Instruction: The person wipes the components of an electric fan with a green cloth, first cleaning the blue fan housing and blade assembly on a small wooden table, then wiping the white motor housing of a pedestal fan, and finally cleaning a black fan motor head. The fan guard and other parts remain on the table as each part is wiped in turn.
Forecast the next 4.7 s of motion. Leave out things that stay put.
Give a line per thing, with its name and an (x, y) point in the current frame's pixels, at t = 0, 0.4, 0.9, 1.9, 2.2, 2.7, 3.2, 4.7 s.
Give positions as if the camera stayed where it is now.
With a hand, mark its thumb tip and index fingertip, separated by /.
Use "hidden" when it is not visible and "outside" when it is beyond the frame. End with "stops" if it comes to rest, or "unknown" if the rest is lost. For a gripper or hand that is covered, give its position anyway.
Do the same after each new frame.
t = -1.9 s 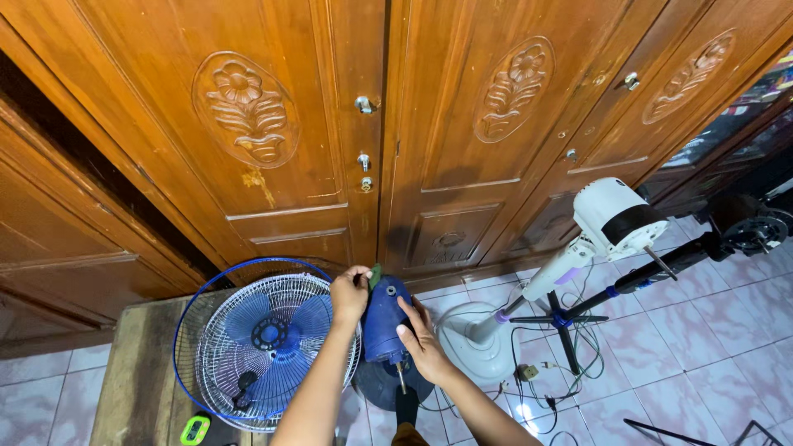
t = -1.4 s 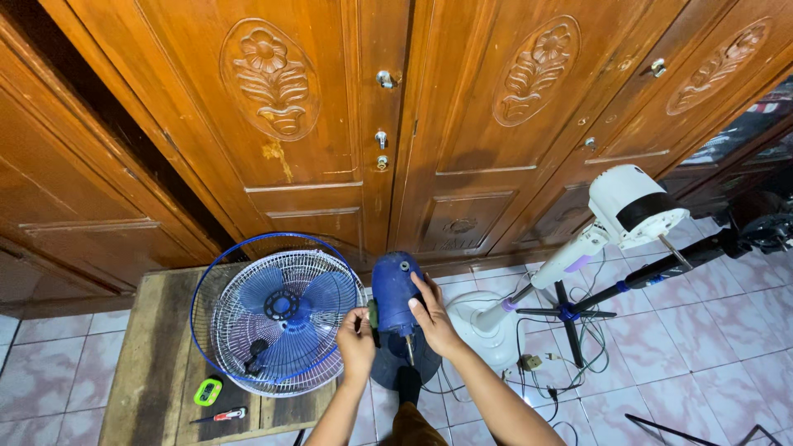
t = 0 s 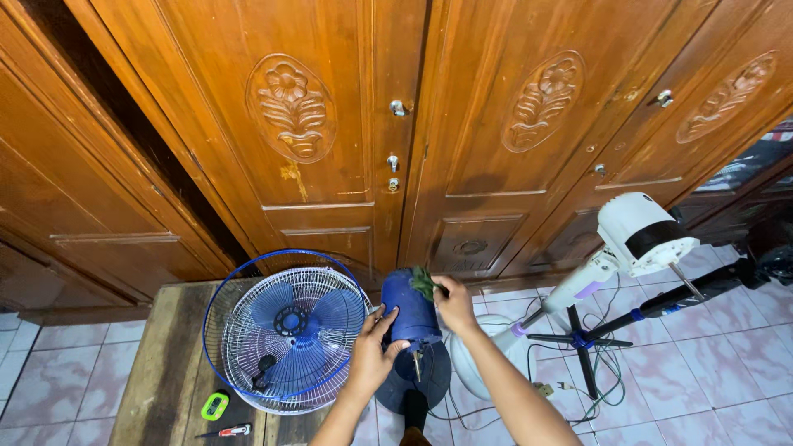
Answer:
green cloth: (423, 284) (402, 272) (426, 273) (436, 329) (423, 314) (433, 311) (403, 314) (380, 286)
left hand: (408, 344)/(395, 309) (406, 330)/(397, 300) (408, 312)/(402, 284) (412, 308)/(407, 280) (405, 307)/(407, 278) (412, 310)/(410, 282) (381, 279)/(404, 283) (406, 321)/(385, 297)
right hand: (433, 286)/(429, 274) (399, 263)/(395, 259) (427, 269)/(430, 264) (443, 326)/(445, 320) (423, 327)/(417, 317) (441, 317)/(440, 308) (386, 343)/(386, 336) (383, 270)/(378, 271)

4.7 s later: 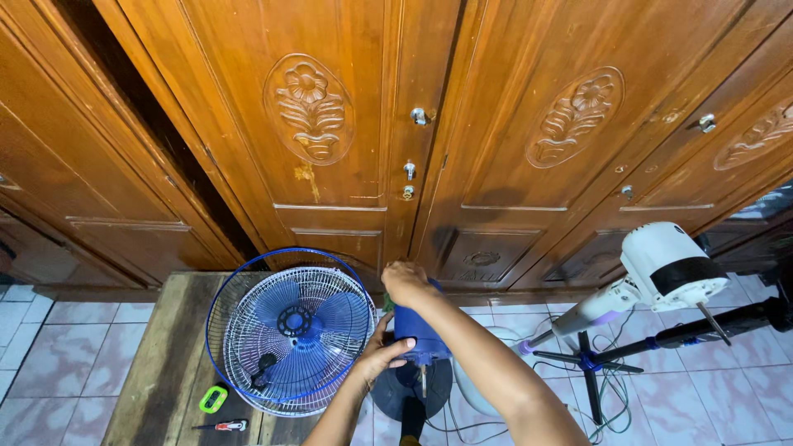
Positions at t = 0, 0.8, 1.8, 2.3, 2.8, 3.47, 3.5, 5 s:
green cloth: (388, 302) hidden (412, 288) (439, 313) (452, 356) (416, 360) (417, 359) (413, 348)
left hand: (412, 342)/(393, 312) (335, 316)/(363, 312) (422, 326)/(395, 293) (417, 320)/(393, 293) (414, 324)/(390, 296) (398, 347)/(391, 328) (398, 348)/(391, 329) (398, 351)/(394, 344)
right hand: (392, 286)/(388, 286) (366, 341)/(370, 337) (414, 279)/(411, 275) (445, 315)/(441, 307) (447, 351)/(441, 343) (428, 365)/(424, 357) (430, 365)/(425, 357) (432, 351)/(426, 342)

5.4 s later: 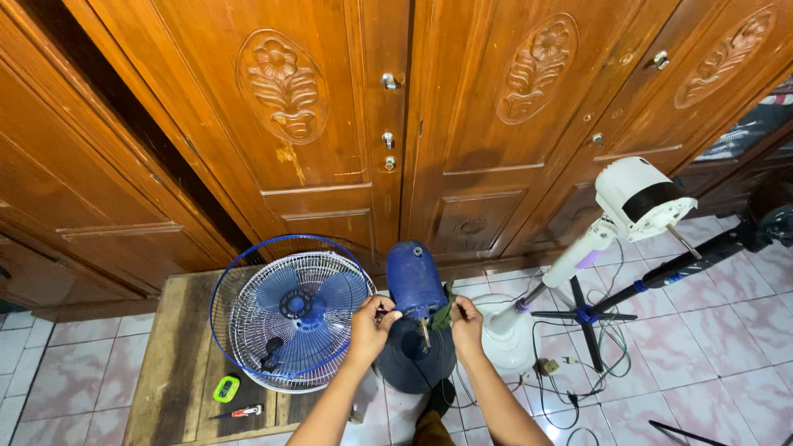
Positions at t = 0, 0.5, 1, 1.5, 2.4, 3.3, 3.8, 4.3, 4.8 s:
green cloth: (444, 311) (418, 291) (388, 284) (442, 281) (445, 316) (580, 354) (651, 347) (631, 331) (578, 332)
left hand: (400, 314)/(389, 309) (355, 290)/(375, 288) (345, 291)/(358, 296) (414, 292)/(386, 266) (407, 294)/(383, 271) (520, 296)/(510, 275) (577, 313)/(570, 293) (611, 325)/(606, 320) (555, 311)/(552, 301)
right hand: (447, 300)/(444, 294) (384, 319)/(383, 313) (391, 288)/(384, 282) (436, 269)/(430, 264) (442, 313)/(435, 315) (591, 363)/(591, 342) (665, 345)/(658, 339) (655, 318)/(645, 319) (587, 323)/(583, 303)

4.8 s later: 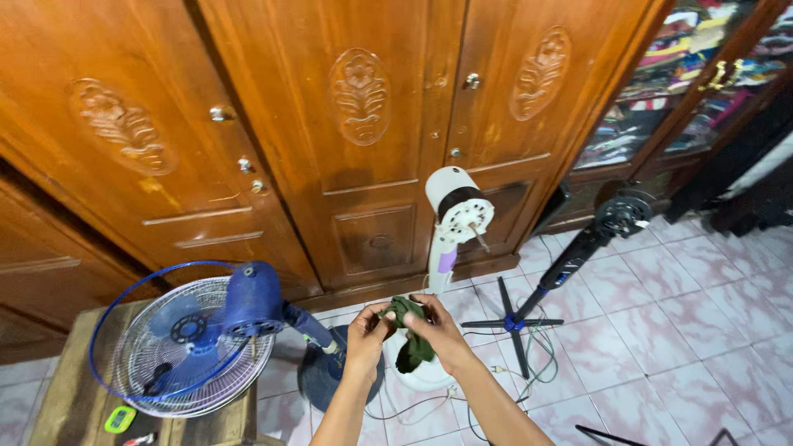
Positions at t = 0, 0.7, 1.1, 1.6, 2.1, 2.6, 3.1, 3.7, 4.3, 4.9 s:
green cloth: (410, 331) (373, 333) (396, 350) (408, 336) (310, 307) (285, 297) (282, 286) (266, 285) (283, 282) (276, 277)
left hand: (393, 313)/(394, 304) (351, 332)/(343, 319) (358, 342)/(352, 337) (321, 330)/(318, 325) (237, 298)/(218, 294) (261, 308)/(244, 294) (265, 313)/(246, 299) (265, 308)/(249, 300) (271, 306)/(254, 297) (264, 311)/(248, 303)
right hand: (409, 321)/(412, 304) (394, 312)/(391, 313) (413, 319)/(410, 324) (416, 331)/(405, 322) (309, 287)/(307, 285) (279, 284)/(281, 276) (272, 279)/(275, 275) (261, 281)/(260, 277) (282, 270)/(282, 260) (272, 271)/(279, 249)

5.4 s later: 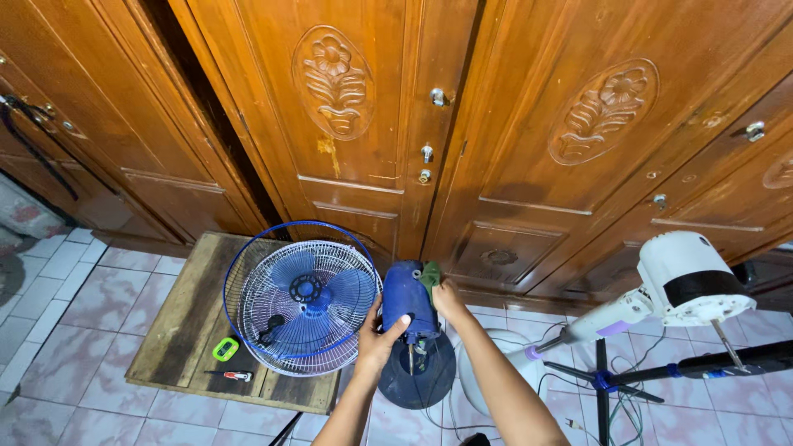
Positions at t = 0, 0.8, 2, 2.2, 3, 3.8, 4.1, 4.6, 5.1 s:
green cloth: (430, 276) (390, 284) (405, 310) (378, 309) (413, 303) (393, 317) (409, 278) (380, 311) (408, 304)
left hand: (406, 319)/(381, 295) (405, 328)/(377, 303) (362, 314)/(379, 305) (382, 319)/(381, 304) (418, 296)/(389, 271) (392, 319)/(392, 304) (409, 271)/(409, 253) (377, 306)/(390, 304) (413, 330)/(414, 310)
right hand: (424, 263)/(419, 272) (378, 285)/(375, 284) (410, 337)/(407, 328) (398, 348)/(391, 341) (439, 282)/(422, 273) (418, 289)/(411, 277) (417, 290)/(412, 279) (415, 287)/(411, 277) (416, 283)/(410, 275)

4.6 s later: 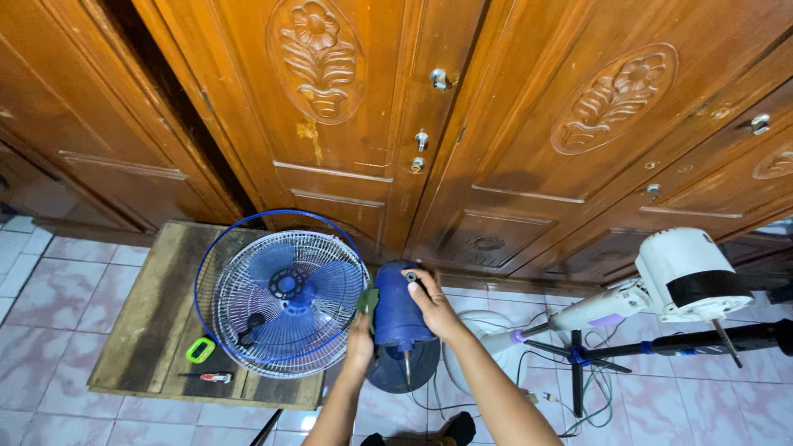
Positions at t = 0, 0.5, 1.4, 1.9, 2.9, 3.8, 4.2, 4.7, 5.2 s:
green cloth: (368, 306) (400, 302) (373, 315) (393, 262) (366, 334) (396, 316) (408, 325) (409, 320) (399, 280)
left hand: (365, 302)/(378, 298) (407, 329)/(406, 307) (381, 335)/(381, 315) (402, 263)/(406, 257) (369, 323)/(367, 336) (413, 350)/(411, 316) (385, 298)/(391, 275) (375, 279)/(371, 270) (407, 303)/(371, 274)
right hand: (408, 283)/(402, 272) (409, 279)/(401, 270) (408, 279)/(401, 267) (410, 282)/(403, 272) (404, 284)/(397, 271) (402, 280)/(394, 267) (433, 311)/(435, 293) (419, 329)/(428, 301) (388, 257)/(373, 257)

